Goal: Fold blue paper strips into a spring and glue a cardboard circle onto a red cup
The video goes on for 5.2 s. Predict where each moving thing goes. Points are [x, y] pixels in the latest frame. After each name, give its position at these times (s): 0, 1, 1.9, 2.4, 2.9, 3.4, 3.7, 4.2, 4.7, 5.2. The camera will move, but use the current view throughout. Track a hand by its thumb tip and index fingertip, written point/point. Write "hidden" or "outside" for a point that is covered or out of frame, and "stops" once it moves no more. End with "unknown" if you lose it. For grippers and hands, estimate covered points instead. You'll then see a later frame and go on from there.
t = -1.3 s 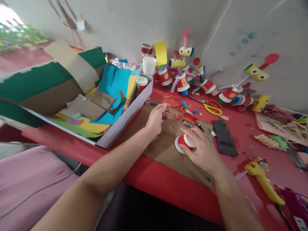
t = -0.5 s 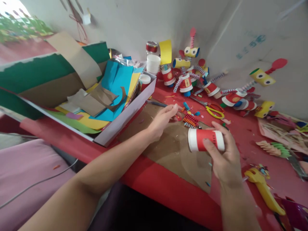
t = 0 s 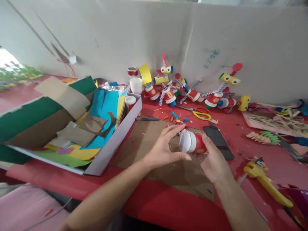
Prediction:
red and white paper cup: [193, 142] [199, 142] [198, 143] [198, 144] [189, 149] [175, 135] [178, 142] stops
yellow hot glue gun: [264, 180] [264, 180] [264, 180] [264, 180] [264, 180] [264, 180] [260, 175] [261, 170] [218, 170] [211, 169]
left hand: [193, 162]/[188, 125] [189, 154]/[188, 128] [188, 150]/[187, 128] [189, 153]/[187, 130] [190, 161]/[192, 134] [182, 143]/[174, 124] [184, 150]/[182, 131] [179, 151]/[183, 132] [180, 147]/[182, 130] [180, 148]/[183, 131]
right hand: [203, 134]/[196, 132] [205, 140]/[202, 131] [201, 140]/[202, 131] [200, 143]/[202, 132] [188, 154]/[188, 132] [202, 139]/[198, 137] [254, 176]/[254, 168] [268, 180]/[273, 173] [214, 171]/[207, 175] [207, 168]/[201, 172]

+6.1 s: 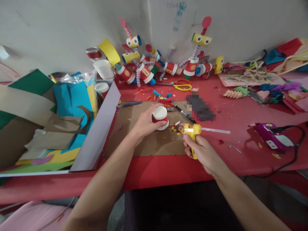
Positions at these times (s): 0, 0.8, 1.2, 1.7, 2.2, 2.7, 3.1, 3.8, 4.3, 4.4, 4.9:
red and white paper cup: [160, 118] [160, 117] [161, 117] [161, 117] [162, 117] [162, 117] [162, 117] [159, 126] hidden hidden hidden
yellow hot glue gun: [191, 133] [188, 136] [189, 136] [190, 124] [237, 116] [230, 119] [224, 121] [229, 124] stops
left hand: [165, 123]/[165, 106] [165, 122]/[163, 106] [165, 122]/[163, 107] [166, 122]/[164, 107] [166, 123]/[164, 107] [166, 123]/[164, 108] [167, 124]/[160, 101] [150, 116]/[156, 107] [172, 123]/[176, 108] [172, 123]/[175, 109] [141, 100]/[149, 97]
right hand: [184, 135]/[186, 142] [180, 139]/[183, 147] [182, 139]/[184, 145] [183, 125]/[186, 132] [230, 120]/[231, 119] [227, 121]/[235, 117] [220, 119]/[221, 110] [158, 115]/[152, 108] [157, 120]/[152, 119] [157, 120]/[153, 119] [158, 119]/[154, 113]

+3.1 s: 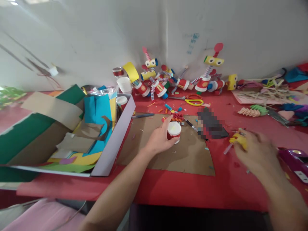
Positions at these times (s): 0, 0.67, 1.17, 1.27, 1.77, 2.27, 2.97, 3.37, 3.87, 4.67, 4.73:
red and white paper cup: [174, 132] [171, 139] hidden hidden hidden [179, 133] [186, 125] stops
yellow hot glue gun: [241, 141] [246, 146] stops
left hand: [178, 139]/[173, 116] [162, 129]/[169, 121] [185, 139]/[189, 125] [185, 139]/[188, 126] [156, 116]/[163, 112] [150, 112]/[155, 112] [169, 125]/[167, 110] [181, 139]/[174, 111] [180, 136]/[174, 111] [177, 133]/[173, 112] [177, 133]/[172, 112]
right hand: [236, 138]/[237, 129] [171, 129]/[165, 121] [169, 133]/[164, 131] [169, 133]/[165, 132] [170, 132]/[166, 126] [179, 135]/[173, 125] [193, 116]/[188, 111] [193, 114]/[188, 112] [193, 121]/[190, 112] [191, 124]/[191, 113] [190, 124]/[191, 113]

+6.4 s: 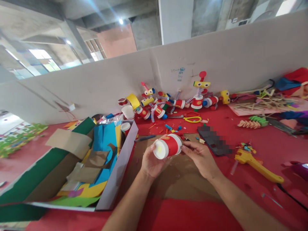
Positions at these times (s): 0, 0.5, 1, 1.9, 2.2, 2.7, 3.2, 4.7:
red and white paper cup: [168, 146] [166, 142] [170, 143] [167, 147] [167, 148] [168, 150] [177, 161] [177, 161]
left hand: [156, 143]/[165, 136] [154, 139]/[163, 134] [156, 138]/[171, 138] [158, 144]/[165, 134] [160, 148]/[161, 132] [164, 151]/[166, 135] [176, 157]/[178, 149] [176, 157]/[175, 139]
right hand: [181, 147]/[177, 143] [189, 138]/[181, 140] [175, 155]/[179, 135] [175, 157]/[178, 135] [180, 150]/[176, 148] [182, 150]/[179, 150] [185, 144]/[182, 147] [178, 157]/[173, 152]

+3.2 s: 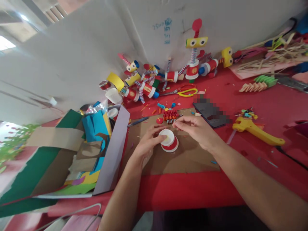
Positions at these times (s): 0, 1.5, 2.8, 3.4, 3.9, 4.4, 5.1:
red and white paper cup: [168, 141] [168, 142] [168, 131] [160, 130] [157, 125] [160, 127] [148, 125]
left hand: [167, 137]/[169, 128] [166, 138]/[165, 119] [163, 136]/[163, 120] [153, 142]/[155, 118] [155, 135]/[150, 116] [170, 142]/[144, 114] [141, 129]/[143, 115]
right hand: [175, 123]/[171, 126] [168, 137]/[162, 133] [163, 143]/[167, 115] [173, 126]/[169, 119] [172, 124]/[170, 119] [181, 119]/[181, 113] [183, 94]/[178, 89]

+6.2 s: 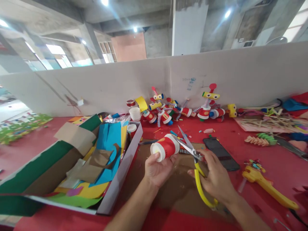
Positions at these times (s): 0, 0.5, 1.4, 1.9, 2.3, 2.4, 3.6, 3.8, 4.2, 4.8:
red and white paper cup: [165, 148] [167, 149] [166, 148] [164, 148] [171, 155] [172, 155] [168, 155] [167, 155] [166, 153] [170, 156]
yellow-handled scissors: [199, 168] [195, 171] [199, 174] [200, 175] [200, 172] [201, 172] [204, 175] [204, 175] [208, 169] [203, 173]
left hand: [160, 152]/[163, 139] [162, 155]/[165, 140] [162, 157]/[164, 140] [160, 156]/[161, 138] [165, 165]/[170, 142] [166, 166]/[171, 143] [162, 167]/[163, 135] [162, 166]/[163, 135] [161, 165]/[164, 137] [165, 167]/[165, 135]
right hand: [194, 169]/[196, 152] [191, 172]/[192, 154] [196, 174]/[191, 156] [197, 174]/[191, 157] [195, 175]/[195, 157] [196, 175]/[195, 156] [200, 174]/[192, 158] [199, 175]/[191, 161] [201, 168]/[197, 157] [198, 174]/[195, 157]

